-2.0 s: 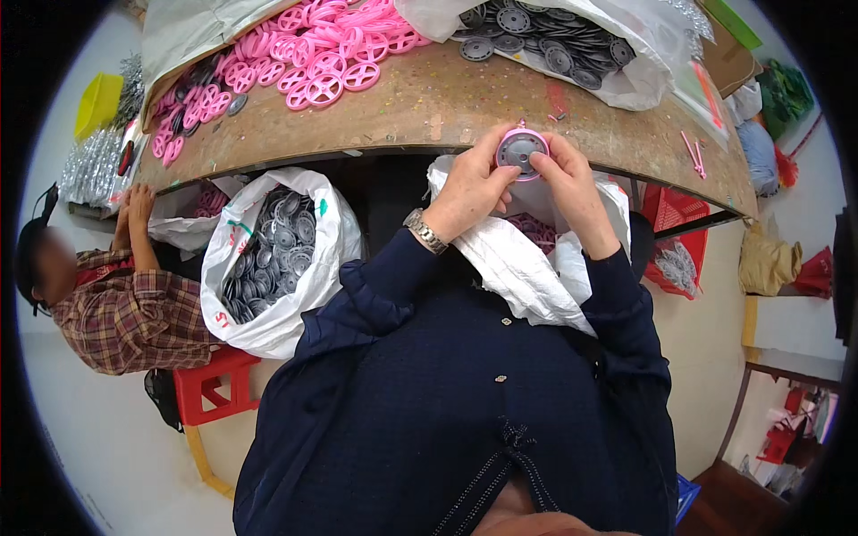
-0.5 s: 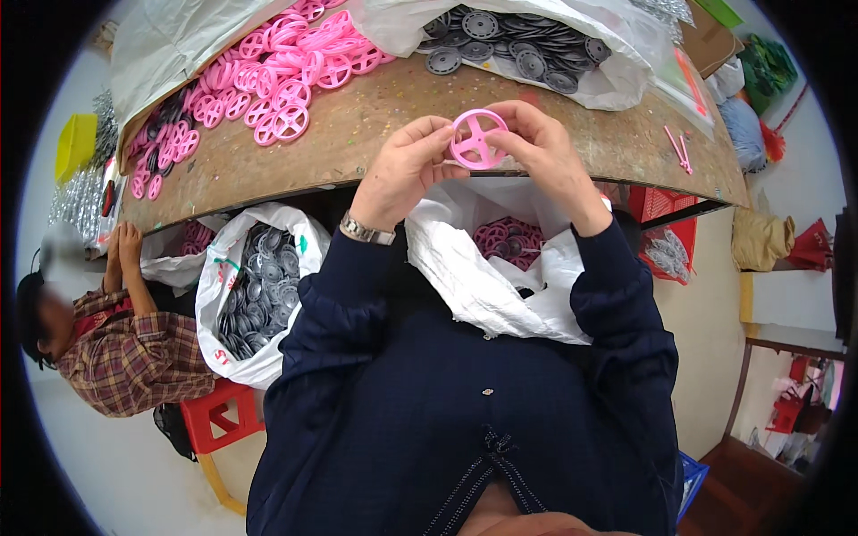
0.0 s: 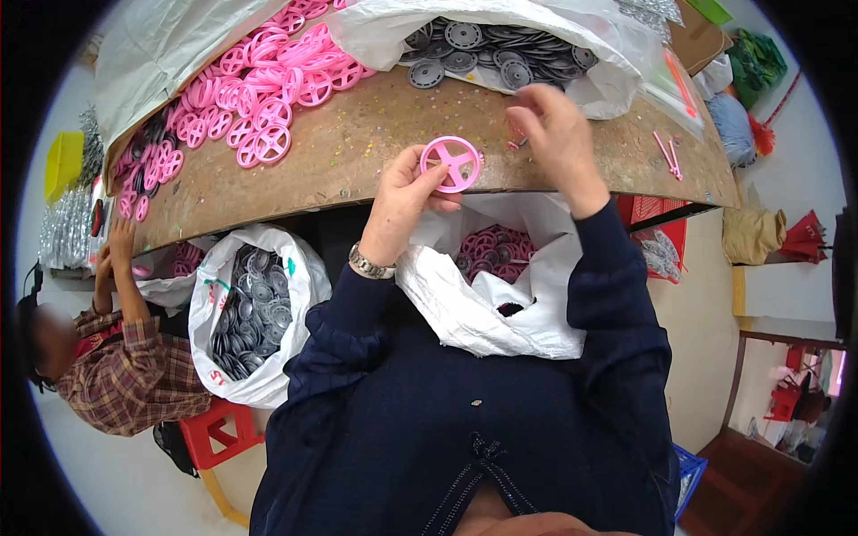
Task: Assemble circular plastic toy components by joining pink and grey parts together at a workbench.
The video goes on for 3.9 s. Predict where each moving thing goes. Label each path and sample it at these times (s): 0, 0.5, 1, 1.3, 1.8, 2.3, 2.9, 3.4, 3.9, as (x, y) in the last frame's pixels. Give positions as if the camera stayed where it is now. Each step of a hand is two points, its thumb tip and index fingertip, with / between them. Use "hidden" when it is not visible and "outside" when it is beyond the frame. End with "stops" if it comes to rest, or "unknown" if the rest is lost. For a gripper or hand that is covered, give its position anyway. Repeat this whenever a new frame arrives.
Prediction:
pink spoked wheel: (450, 165) (445, 162) (450, 159) (459, 168) (470, 177) (464, 177) (466, 171) (474, 189) hidden
grey plastic disc: hidden (548, 91) (475, 151) (465, 170) (471, 182) (464, 178) (467, 173) (482, 191) hidden
left hand: (443, 165)/(448, 155) (436, 161)/(444, 156) (445, 162)/(450, 151) (456, 176)/(459, 159) (463, 183)/(468, 166) (453, 164)/(459, 165) (465, 187)/(460, 151) (455, 188)/(453, 147) (299, 141)/(257, 120)
right hand: (514, 115)/(519, 97) (551, 97)/(554, 87) (488, 149)/(481, 134) (483, 166)/(479, 144) (482, 177)/(477, 163) (472, 176)/(468, 162) (476, 176)/(470, 156) (483, 180)/(480, 173) (509, 204)/(507, 189)

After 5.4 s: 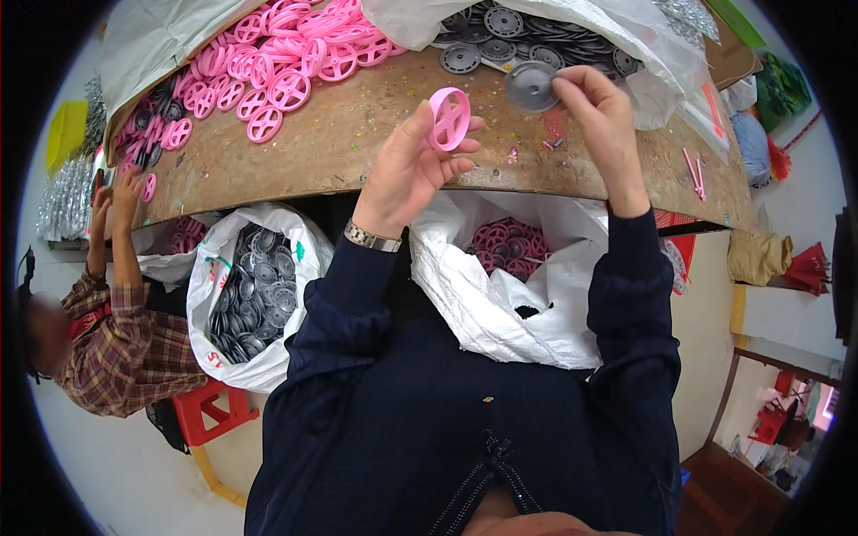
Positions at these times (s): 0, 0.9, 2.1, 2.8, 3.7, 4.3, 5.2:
pink spoked wheel: (449, 119) (470, 147) (472, 161) (488, 176) hidden hidden hidden
grey plastic disc: (532, 87) (469, 154) (473, 161) (487, 180) hidden hidden hidden
pink spoked wheel: (290, 90) (290, 90) (290, 90) (290, 90) (289, 85) (411, 121) (440, 134)
grey plastic disc: (547, 58) (547, 58) (547, 58) (547, 58) (547, 58) (546, 59) (496, 117)
left hand: (426, 107)/(457, 105) (439, 132)/(475, 133) (459, 156)/(468, 145) (480, 192)/(482, 164) (312, 90)/(275, 75) (432, 139)/(402, 97) (464, 155)/(435, 100)
right hand: (557, 81)/(551, 78) (495, 142)/(499, 135) (491, 153)/(484, 150) (490, 167)/(486, 164) (524, 214)/(528, 207) (540, 64)/(556, 53) (520, 113)/(516, 115)

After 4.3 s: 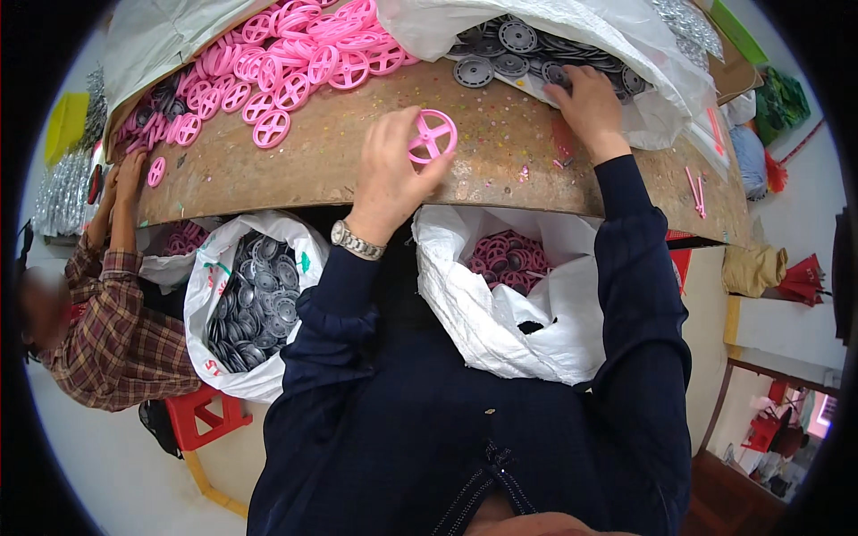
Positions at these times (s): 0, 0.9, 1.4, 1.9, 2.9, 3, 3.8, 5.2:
pink spoked wheel: (429, 137) (460, 152) (484, 169) (491, 171) (503, 184) (502, 183) (531, 213) hidden
grey plastic disc: (558, 75) (513, 136) (492, 167) (489, 174) (500, 187) (501, 185) (529, 219) hidden
pink spoked wheel: (271, 129) (271, 129) (271, 129) (271, 129) (271, 129) (271, 129) (271, 129) (396, 130)
left hand: (446, 154)/(417, 110) (478, 172)/(452, 115) (448, 144)/(500, 153) (474, 162)/(486, 156) (491, 196)/(494, 159) (490, 193)/(493, 158) (430, 160)/(420, 118) (417, 150)/(371, 91)
right hand: (552, 80)/(567, 70) (536, 133)/(531, 134) (511, 162)/(509, 155) (506, 169)/(505, 141) (502, 181)/(501, 171) (502, 180)/(502, 169) (532, 207)/(530, 197) (466, 68)/(497, 60)

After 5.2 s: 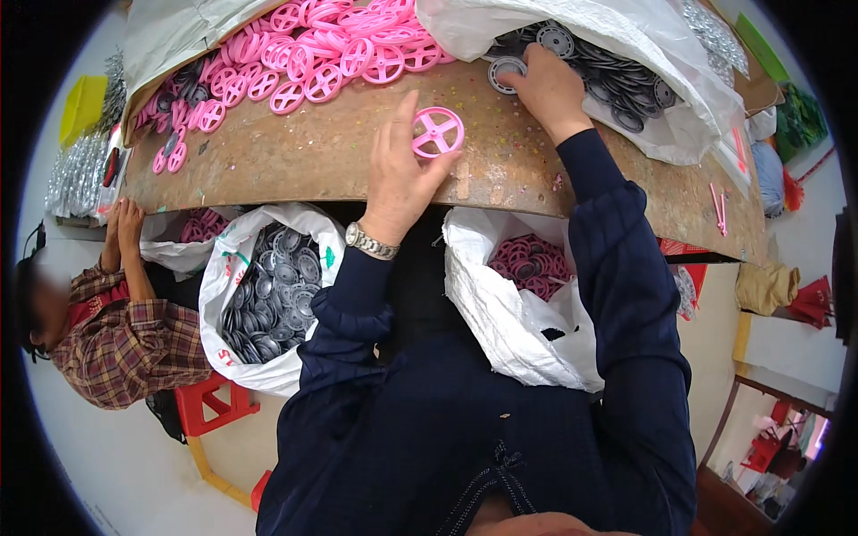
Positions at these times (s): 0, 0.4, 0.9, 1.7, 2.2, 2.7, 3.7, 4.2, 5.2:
pink spoked wheel: (436, 133) (458, 135) (499, 154) (507, 178) (501, 163) (506, 164) hidden hidden hidden
grey plastic disc: (507, 75) (516, 101) (505, 156) (505, 189) (500, 168) (506, 168) hidden hidden hidden
pink spoked wheel: (357, 56) (357, 56) (357, 56) (357, 56) (357, 56) (357, 56) (355, 57) (478, 129) (486, 148)
left hand: (453, 153)/(410, 90) (469, 150)/(437, 101) (464, 136)/(503, 134) (494, 172)/(497, 169) (497, 179)/(497, 146) (498, 179)/(496, 138) (370, 70)/(355, 56) (439, 125)/(454, 125) (473, 144)/(480, 139)
right hand: (502, 72)/(532, 66) (526, 99)/(531, 104) (516, 150)/(523, 143) (510, 182)/(511, 165) (516, 165)/(510, 148) (515, 172)/(512, 156) (562, 260)/(563, 241) (532, 147)/(524, 126) (535, 77)/(562, 69)

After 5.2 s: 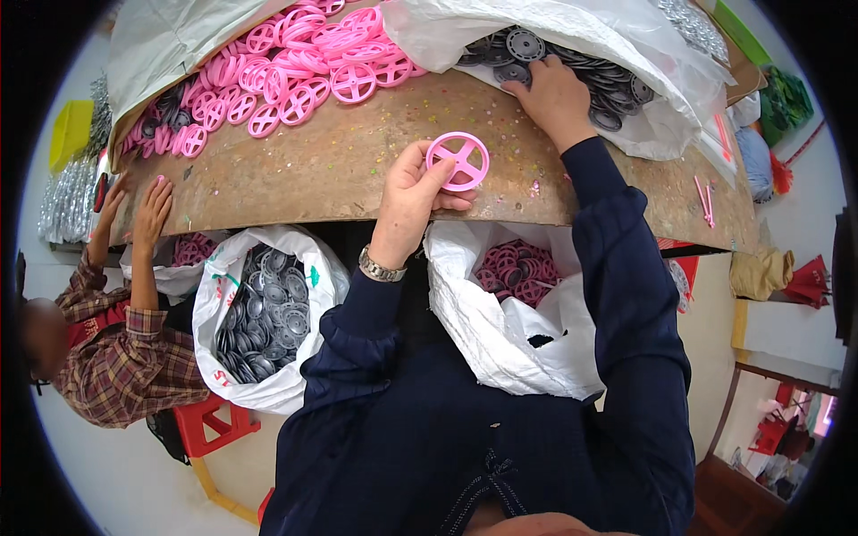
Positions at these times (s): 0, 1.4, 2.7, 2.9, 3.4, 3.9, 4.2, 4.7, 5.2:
pink spoked wheel: (457, 161) (469, 162) (498, 187) (492, 189) (520, 220) hidden hidden hidden hidden
grey plastic disc: (512, 75) (474, 163) (496, 190) (492, 192) (520, 223) hidden hidden hidden hidden
pink spoked wheel: (354, 83) (354, 83) (354, 83) (354, 83) (354, 83) (357, 77) (361, 86) (429, 141) (426, 138)
grey plastic disc: (524, 46) (524, 46) (524, 46) (524, 46) (524, 46) (524, 46) (524, 46) (520, 44) (522, 67)
left hand: (446, 157)/(453, 151) (468, 169)/(470, 150) (484, 194)/(487, 173) (484, 203)/(482, 171) (477, 175)/(459, 142) (381, 86)/(337, 74) (376, 89)/(339, 77) (403, 131)/(436, 130) (390, 126)/(437, 124)
right hand: (509, 83)/(536, 72) (504, 155)/(507, 154) (503, 187)/(500, 171) (501, 196)/(495, 174) (536, 225)/(529, 204) (551, 260)/(551, 240) (551, 141)/(548, 127) (513, 51)/(534, 39) (531, 67)/(540, 65)

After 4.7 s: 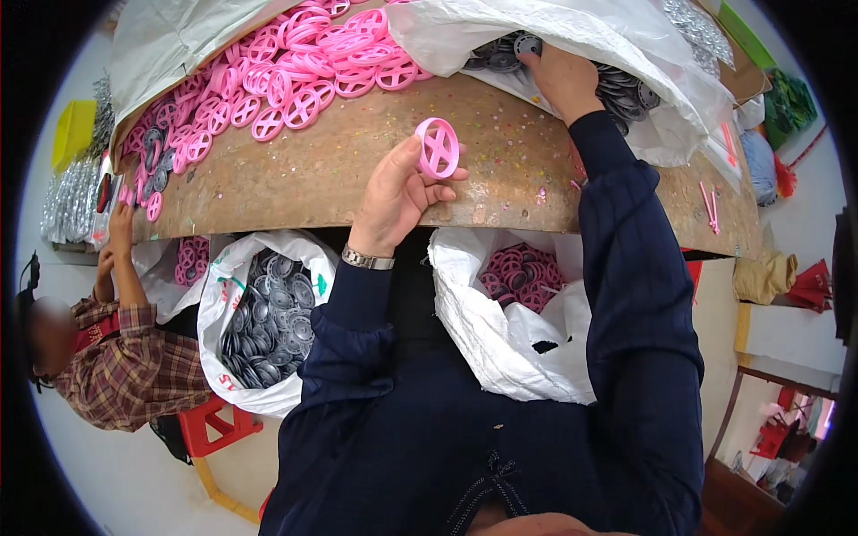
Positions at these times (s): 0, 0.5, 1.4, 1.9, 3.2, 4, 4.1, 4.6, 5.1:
pink spoked wheel: (437, 147) (433, 145) (490, 181) (492, 191) (551, 229) hidden hidden hidden hidden
grey plastic disc: (528, 48) (531, 73) (491, 188) (491, 195) (550, 235) hidden hidden hidden hidden
pink spoked wheel: (395, 74) (395, 74) (395, 74) (395, 74) (395, 74) (407, 93) (412, 109) (445, 142) (459, 155)
left hand: (411, 137)/(443, 135) (397, 132)/(444, 130) (460, 167)/(487, 169) (489, 201)/(486, 170) (480, 174)/(471, 133) (407, 103)/(397, 96) (411, 116)/(406, 119) (434, 149)/(436, 149) (454, 177)/(454, 169)
right hand: (520, 55)/(542, 43) (539, 73)/(548, 70) (503, 177)/(499, 156) (503, 182)/(504, 174) (550, 229)/(548, 214) (554, 275)/(546, 250) (561, 258)/(556, 233) (616, 125)/(624, 121) (620, 122)/(624, 119)

